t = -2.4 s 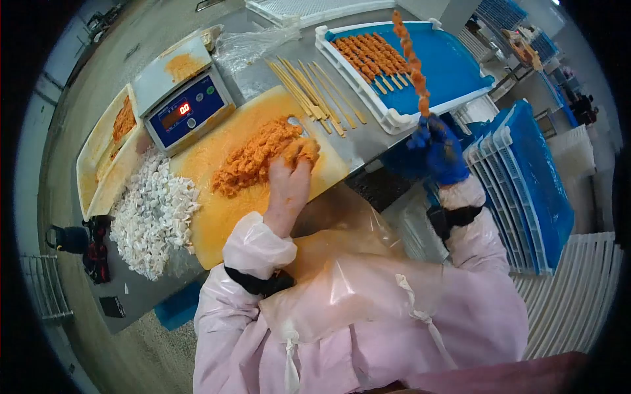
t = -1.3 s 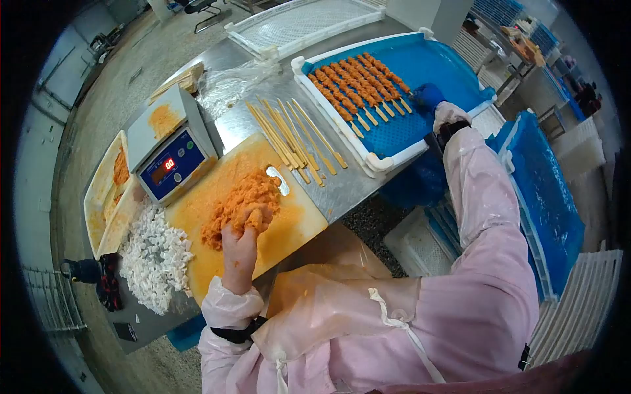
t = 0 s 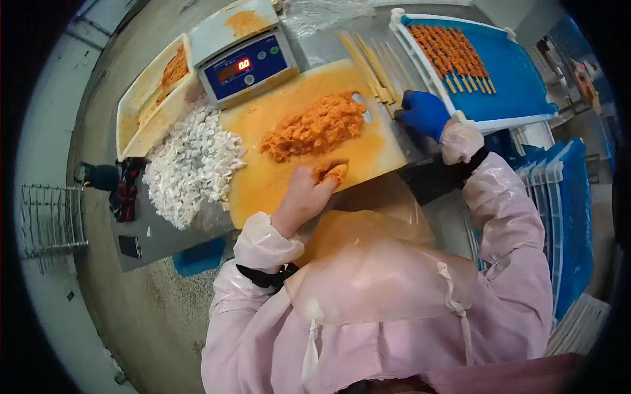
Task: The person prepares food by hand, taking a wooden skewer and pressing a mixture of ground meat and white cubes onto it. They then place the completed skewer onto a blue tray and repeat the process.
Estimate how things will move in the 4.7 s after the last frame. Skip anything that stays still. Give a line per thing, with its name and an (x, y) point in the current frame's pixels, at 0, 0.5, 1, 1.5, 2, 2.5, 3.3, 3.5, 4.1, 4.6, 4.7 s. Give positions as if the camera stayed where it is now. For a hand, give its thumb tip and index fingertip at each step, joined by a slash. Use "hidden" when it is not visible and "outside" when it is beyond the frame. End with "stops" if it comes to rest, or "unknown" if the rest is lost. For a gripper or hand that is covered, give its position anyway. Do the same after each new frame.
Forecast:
wooden skewer: hidden (394, 86) (389, 119) (372, 134) (362, 135) (348, 150) (349, 175) (345, 185) (356, 182) (362, 179) (360, 188)
left hand: (336, 173)/(342, 167) (287, 176)/(289, 160) (280, 148)/(276, 136) (273, 145)/(271, 136) (277, 154)/(273, 148) (282, 170)/(286, 157) (296, 191)/(304, 177) (296, 197)/(303, 185) (287, 197)/(288, 181) (293, 201)/(293, 187) (292, 202)/(295, 187)
right hand: (398, 113)/(408, 108) (409, 110)/(413, 109) (410, 152)/(414, 152) (397, 180)/(400, 176) (393, 187)/(395, 184) (395, 187)/(395, 182) (400, 198)/(398, 197) (396, 203)/(393, 198) (405, 204)/(404, 201) (413, 199)/(410, 195) (413, 204)/(410, 201)

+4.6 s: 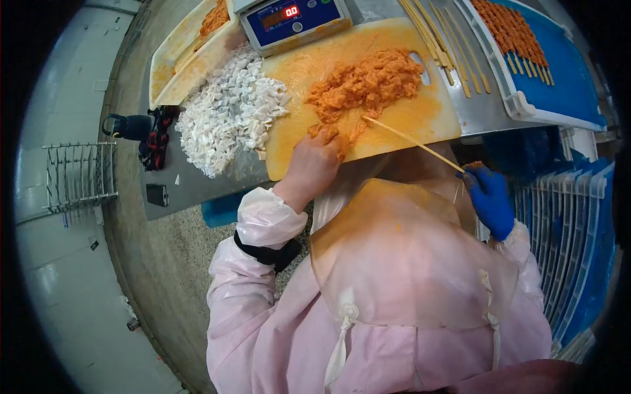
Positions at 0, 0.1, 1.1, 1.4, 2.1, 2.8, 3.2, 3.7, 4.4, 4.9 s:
wooden skewer: (415, 143) (412, 153) (404, 162) (402, 159) (394, 154) (385, 154) (334, 145) (318, 143) (329, 129) (318, 110)
orange meat piece: (335, 140) (337, 142) (337, 142) (338, 142) (336, 142) (339, 144) (342, 147) (343, 147) (349, 134) (353, 122)
left hand: (336, 156)/(338, 141) (336, 158)/(342, 141) (336, 155)/(344, 140) (336, 154)/(345, 140) (334, 156)/(344, 138) (339, 157)/(343, 143) (340, 161)/(348, 147) (340, 158)/(349, 146) (331, 147)/(334, 126) (348, 128)/(356, 118)
right hand: (466, 175)/(463, 171) (466, 181)/(462, 177) (458, 182)/(453, 181) (457, 180)/(453, 180) (444, 168)/(443, 169) (443, 166)/(436, 160) (395, 158)/(389, 153) (372, 154)/(374, 152) (389, 144)/(388, 147) (394, 134)/(388, 140)

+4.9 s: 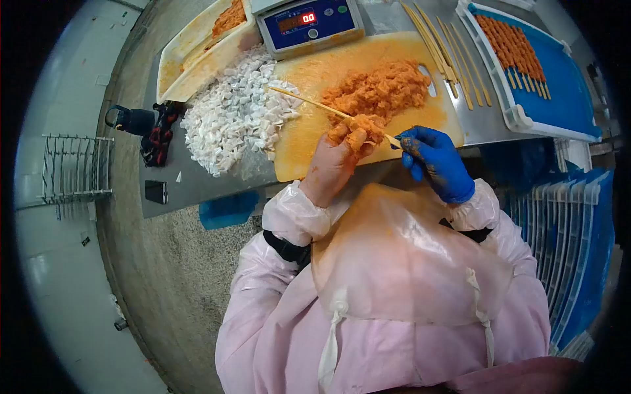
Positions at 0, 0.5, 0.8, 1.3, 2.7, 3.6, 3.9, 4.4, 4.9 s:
wooden skewer: (335, 112) (347, 122) (370, 125) (383, 141) (383, 159) (343, 147) (335, 143) (386, 149) (435, 144)
orange meat piece: (368, 126) (370, 134) (391, 141) (412, 159) (413, 173) (374, 162) (363, 156) (418, 162) (460, 158)
white cube: hidden hidden hidden (313, 125) (334, 141) (344, 150) (366, 151) (400, 154) (445, 149)
left hand: (363, 131)/(370, 122) (351, 130)/(357, 121) (299, 121)/(296, 109) (329, 147)/(330, 136) (335, 143)/(332, 138) (347, 157)/(347, 149) (346, 157)/(347, 149) (304, 128)/(305, 114) (349, 118)/(345, 106)
right hand: (405, 139)/(399, 145) (410, 149)/(395, 156) (424, 158)/(413, 160) (436, 175)/(427, 175) (431, 183)/(430, 179) (391, 171)/(394, 169) (377, 165)/(381, 163) (432, 170)/(432, 169) (475, 166)/(473, 161)

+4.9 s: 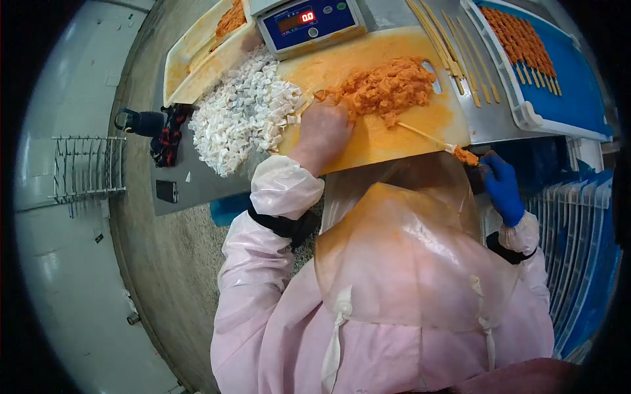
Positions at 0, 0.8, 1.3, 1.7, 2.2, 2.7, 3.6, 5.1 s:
wooden skewer: (440, 143) (438, 152) (423, 156) (418, 155) (432, 149) (435, 151) (422, 161) (402, 151)
orange meat piece: (466, 158) (468, 165) (452, 167) (445, 166) (459, 163) (462, 165) (452, 171) (427, 158)
white cube: (451, 149) (450, 157) (435, 160) (427, 159) (442, 155) (445, 157) (434, 166) (409, 153)
orange meat piece: hidden hidden hidden hidden hidden (346, 132) (358, 143) (357, 140)
left hand: (351, 119)/(347, 106) (350, 130)/(351, 113) (367, 148)/(372, 135) (364, 148)/(370, 133) (350, 119)/(349, 105) (345, 142)/(350, 130) (348, 148)/(352, 137) (357, 149)/(363, 136)
right hand: (481, 166)/(480, 161) (483, 175)/(483, 171) (468, 175)/(467, 172) (460, 174)/(459, 170) (473, 173)/(471, 170) (475, 175)/(472, 173) (467, 178)/(466, 174) (450, 165)/(447, 159)

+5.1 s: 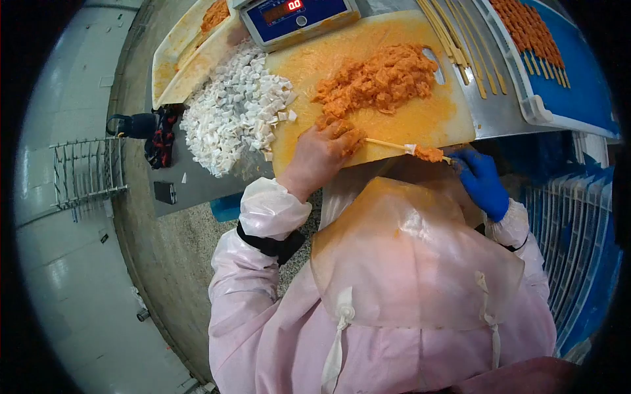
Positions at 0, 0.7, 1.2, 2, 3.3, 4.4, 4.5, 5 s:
wooden skewer: (402, 148) (391, 148) (352, 140) (355, 140) (370, 120) (396, 146) (396, 146) (394, 151)
orange meat piece: (429, 155) (415, 154) (384, 148) (392, 153) (410, 147) (435, 165) stops
white cube: (410, 150) (396, 149) (366, 143) hidden hidden hidden hidden hidden
orange meat piece: (353, 138) (351, 139) (345, 138) (362, 142) (381, 129) (408, 152) (410, 153) (407, 157)
left hand: (353, 147)/(360, 134) (355, 150)/(361, 137) (353, 151)/(360, 136) (351, 158)/(363, 137) (370, 130)/(377, 123) (329, 138)/(326, 131) stops
right hand: (454, 163)/(451, 156) (446, 166)/(438, 161) (416, 158)/(409, 154) (426, 174)/(415, 159) (439, 162)/(430, 159) (454, 174)/(452, 168) stops

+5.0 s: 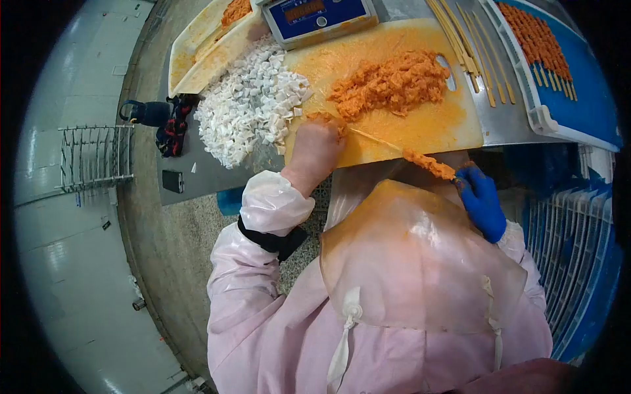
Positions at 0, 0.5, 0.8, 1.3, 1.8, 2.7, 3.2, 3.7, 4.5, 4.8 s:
wooden skewer: (404, 153) (407, 159) (405, 158) (399, 160) (376, 150) (378, 147) (413, 155) (423, 153) (430, 141) (433, 150)
orange meat piece: (442, 171) (445, 178) (443, 177) (437, 180) (412, 170) (417, 165) (451, 177) (458, 176) (465, 167) (466, 172)
orange meat piece: (416, 159) (418, 165) (417, 164) (411, 166) (386, 156) (391, 153) (426, 163) (434, 160) (442, 150) (442, 156)
white cube: hidden (344, 133) (344, 134) hidden hidden (372, 145) (408, 154) (417, 151) (425, 140) (424, 147)
orange meat piece: hidden hidden hidden hidden hidden hidden (337, 114) (339, 105) (358, 134) (360, 135)
left hand: (345, 133)/(339, 126) (347, 135)/(346, 129) (343, 135)/(345, 129) (348, 139)/(346, 134) (347, 143)/(346, 135) (348, 120)/(348, 108) (344, 125)/(340, 114) (340, 113)/(330, 107) (351, 150)/(369, 137) (353, 150)/(361, 136)
right hand: (459, 180)/(458, 176) (462, 188)/(461, 183) (459, 185)/(458, 183) (452, 190)/(452, 188) (427, 181)/(428, 177) (433, 174)/(434, 169) (466, 189)/(464, 186) (471, 187)/(470, 185) (479, 180)/(477, 179) (479, 183)/(477, 182)

